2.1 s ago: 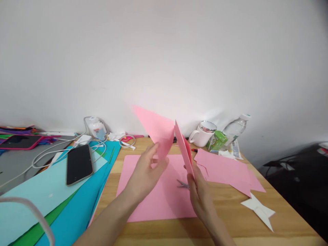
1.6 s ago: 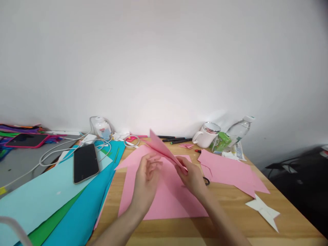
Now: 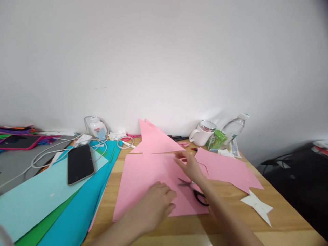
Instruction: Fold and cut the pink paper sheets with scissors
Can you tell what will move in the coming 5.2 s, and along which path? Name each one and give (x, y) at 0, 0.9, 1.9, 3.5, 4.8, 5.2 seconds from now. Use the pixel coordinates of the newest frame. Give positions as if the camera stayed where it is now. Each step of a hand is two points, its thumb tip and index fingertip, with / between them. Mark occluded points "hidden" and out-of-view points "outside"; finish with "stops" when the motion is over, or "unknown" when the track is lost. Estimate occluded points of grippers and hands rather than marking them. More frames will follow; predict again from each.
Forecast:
pink paper sheet: (161, 182) (161, 182) (161, 182) (159, 185) (170, 188) (169, 188)
left hand: (174, 203)/(176, 204) (129, 216)/(142, 203) (124, 211)/(139, 202) (126, 207)/(129, 217) (135, 176)/(155, 169) (137, 184)/(156, 176)
right hand: (177, 158)/(176, 154) (208, 191)/(204, 186) (156, 206)/(150, 190) (149, 242)/(148, 211) (170, 179)/(170, 172) (172, 175)/(170, 168)

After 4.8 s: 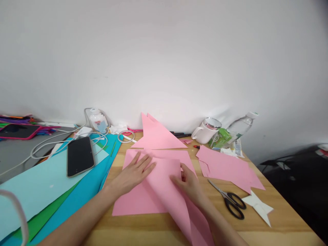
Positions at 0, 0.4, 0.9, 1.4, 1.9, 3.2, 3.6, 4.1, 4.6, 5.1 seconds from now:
pink paper sheet: (171, 186) (170, 186) (168, 180) (168, 182) (169, 180) (170, 182) (168, 181) (162, 174) (160, 171) (160, 172)
left hand: (135, 171)/(155, 165) (137, 179)/(157, 172) (144, 179)/(156, 168) (154, 191)/(153, 170) (142, 176)/(159, 171) (143, 178)/(153, 169) (150, 178)/(149, 166) (144, 178)/(144, 163) (144, 181)/(139, 163) (146, 178)/(139, 164)
right hand: (171, 176)/(171, 169) (173, 172)/(171, 165) (172, 165)/(171, 166) (171, 165)/(172, 162) (174, 166)/(174, 164) (173, 166)/(169, 165) (170, 164)/(171, 163) (169, 165)/(171, 168) (169, 166)/(171, 168) (171, 167)/(171, 169)

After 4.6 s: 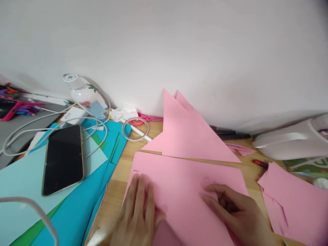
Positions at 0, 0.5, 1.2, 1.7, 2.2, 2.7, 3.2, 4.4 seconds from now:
left hand: (158, 213)/(151, 185) (163, 216)/(151, 186) (164, 220)/(159, 187) (163, 216)/(152, 188) (161, 218)/(151, 188) (158, 214)/(149, 189) (156, 211)/(164, 190) (153, 211)/(158, 187)
right hand: (205, 197)/(206, 195) (207, 198)/(204, 194) (207, 198)/(205, 196) (207, 197)/(207, 197) (207, 198)/(205, 194) (205, 197)/(205, 195) (206, 197)/(204, 193) (207, 196)/(204, 188)

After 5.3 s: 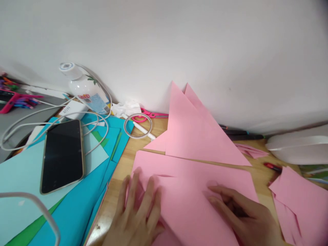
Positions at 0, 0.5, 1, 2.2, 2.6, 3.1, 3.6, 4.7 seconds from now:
pink paper sheet: (193, 213) (195, 217) (208, 241) (207, 241) (204, 238) (202, 232) stops
left hand: (160, 221)/(160, 191) (132, 170)/(137, 159) (139, 174)/(141, 156) (149, 215)/(159, 194) (134, 216)/(160, 196) (141, 211)/(160, 194) (145, 210)/(157, 193) (147, 213)/(158, 193)
right hand: (212, 200)/(209, 191) (213, 199)/(209, 189) (214, 199)/(209, 188) (217, 202)/(211, 189) (215, 199)/(210, 188) (215, 199)/(212, 186) (216, 198)/(211, 192) (219, 198)/(211, 189)

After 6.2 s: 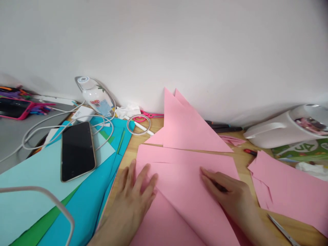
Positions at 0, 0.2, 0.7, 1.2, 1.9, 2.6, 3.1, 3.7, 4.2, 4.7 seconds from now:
pink paper sheet: (192, 200) (192, 199) (196, 201) (199, 205) (202, 203) (199, 198) (206, 208) (209, 214) (209, 213) (206, 210)
left hand: (151, 192)/(157, 176) (152, 193)/(157, 175) (146, 188)/(151, 173) (145, 179)/(153, 168) (160, 178)/(161, 162) (152, 169)/(156, 162) (152, 168)/(152, 169) (156, 181)/(161, 167) (173, 180)/(165, 170) (186, 212)/(171, 166)
right hand: (205, 178)/(201, 174) (205, 178)/(201, 175) (206, 177)/(200, 174) (207, 177)/(200, 174) (209, 175)/(200, 170) (209, 176)/(200, 170) (196, 178)/(205, 186) (193, 191)/(203, 185) (186, 188)/(194, 182) (181, 220)/(194, 172)

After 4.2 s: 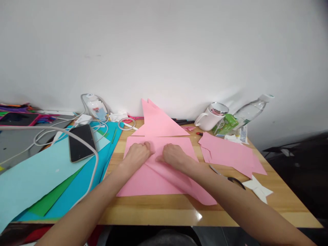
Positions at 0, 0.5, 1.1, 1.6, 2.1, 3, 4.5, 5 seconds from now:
pink paper sheet: (174, 169) (173, 169) (174, 168) (174, 168) (174, 167) (175, 169) (219, 147) hidden
left hand: (151, 153)/(146, 150) (161, 173)/(150, 147) (161, 177)/(150, 146) (160, 172)/(150, 147) (131, 150)/(128, 137) unknown
right hand: (160, 158)/(165, 155) (158, 179)/(166, 149) (175, 215)/(176, 164) (159, 220)/(163, 176) (160, 217)/(159, 178) (164, 231)/(169, 186) (263, 169)/(249, 149) unknown

